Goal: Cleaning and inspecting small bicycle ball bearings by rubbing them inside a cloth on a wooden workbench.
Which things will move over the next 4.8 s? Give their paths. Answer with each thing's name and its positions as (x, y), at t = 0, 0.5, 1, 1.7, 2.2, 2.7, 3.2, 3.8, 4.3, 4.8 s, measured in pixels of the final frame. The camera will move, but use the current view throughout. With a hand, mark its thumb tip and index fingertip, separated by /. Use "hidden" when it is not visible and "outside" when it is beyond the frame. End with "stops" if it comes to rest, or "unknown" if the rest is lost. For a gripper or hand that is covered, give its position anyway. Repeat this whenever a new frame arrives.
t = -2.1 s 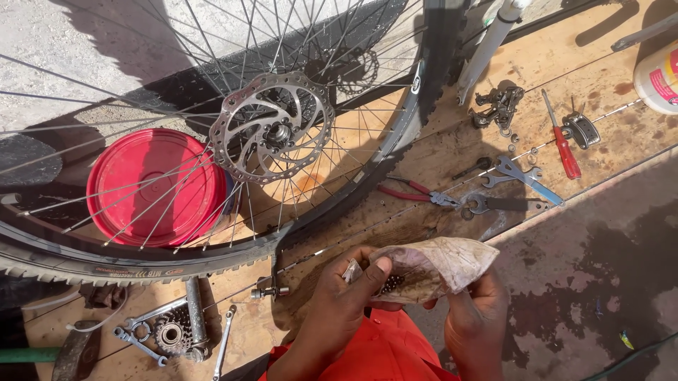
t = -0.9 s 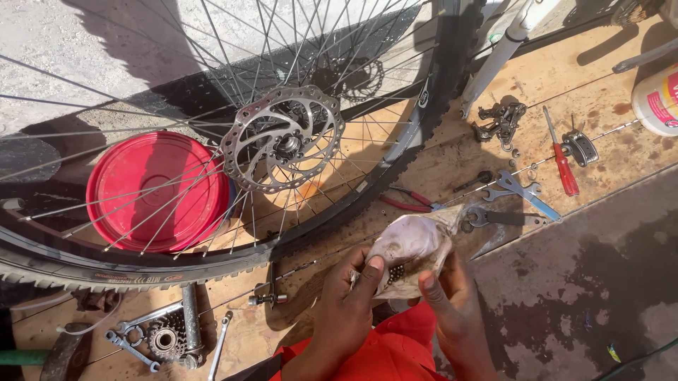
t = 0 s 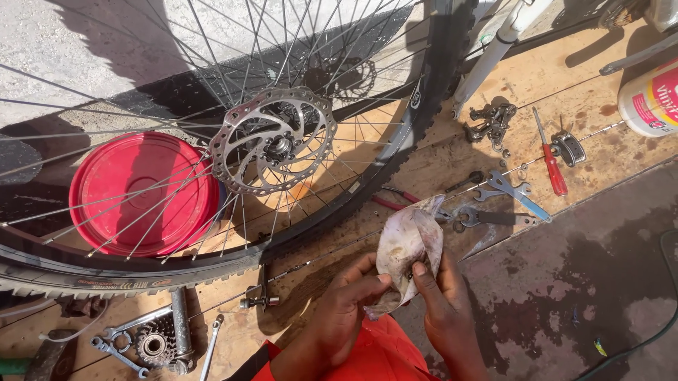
stained white cloth: (409, 249) (391, 259) (393, 267) (381, 257) (361, 254) (365, 249) (356, 236) (361, 250) (374, 243) (367, 243)
bunch of small steel ball bearings: (408, 274) (396, 279) (389, 277) (376, 271) (378, 276) (381, 281) hidden hidden (383, 261) (376, 258)
left hand: (388, 276)/(401, 260) (377, 253)/(384, 259) (371, 251)/(382, 246) (357, 242)/(392, 234) (341, 244)/(382, 243) (355, 243)/(392, 247) (361, 248)/(381, 259) (368, 241)/(383, 225) (371, 240)/(391, 244) (364, 240)/(377, 221)
right hand: (420, 264)/(422, 228) (416, 271)/(403, 262) (422, 264)/(420, 259) (398, 277)/(395, 248) (387, 272)/(363, 270) (387, 281)/(370, 272) (375, 289)/(369, 265) (424, 275)/(383, 284) (417, 267)/(410, 285) (419, 270)/(417, 278)

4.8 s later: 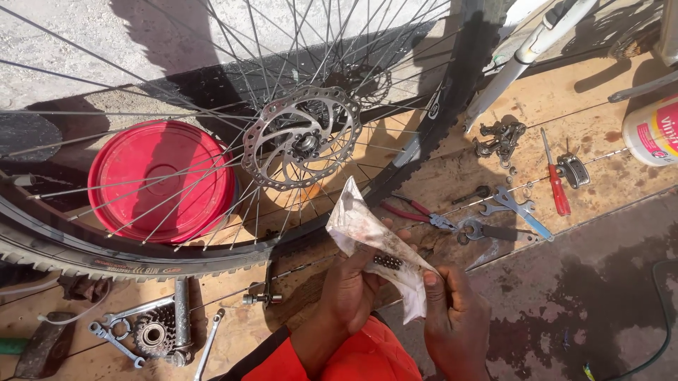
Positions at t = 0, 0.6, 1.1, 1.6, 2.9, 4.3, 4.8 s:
stained white cloth: (379, 246) (381, 249) (395, 252) (474, 234) (375, 239) stops
bunch of small steel ball bearings: (388, 261) (378, 260) (377, 262) (363, 270) hidden outside outside
left hand: (378, 242)/(390, 224) (349, 218)/(379, 219) (379, 230)/(395, 217) (343, 227)/(390, 223) (393, 265)/(440, 236) (458, 329)/(506, 312) outside/(537, 340)
right hand: (430, 276)/(426, 283) (427, 276)/(427, 288) (431, 286)/(439, 300) (523, 265)/(509, 284) (420, 348)/(431, 241) outside/(672, 329) (623, 339)/(533, 293)

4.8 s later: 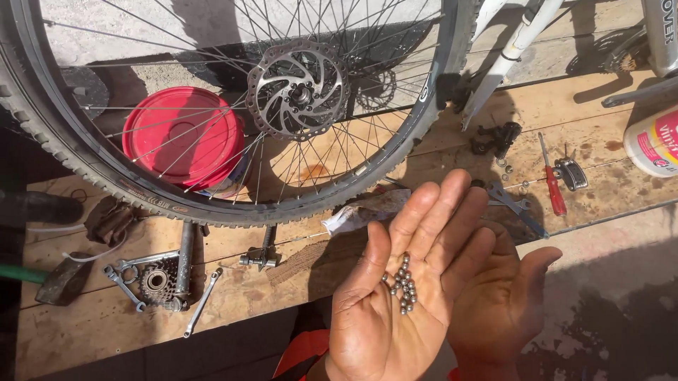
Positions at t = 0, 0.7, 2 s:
bunch of small steel ball bearings: (403, 287) (403, 332) (404, 342)
left hand: (373, 227)/(436, 188) (367, 267)/(436, 223) (373, 314)/(424, 293)
right hand: (550, 252)/(480, 220) (546, 297)/(469, 247) (495, 365)/(475, 361)

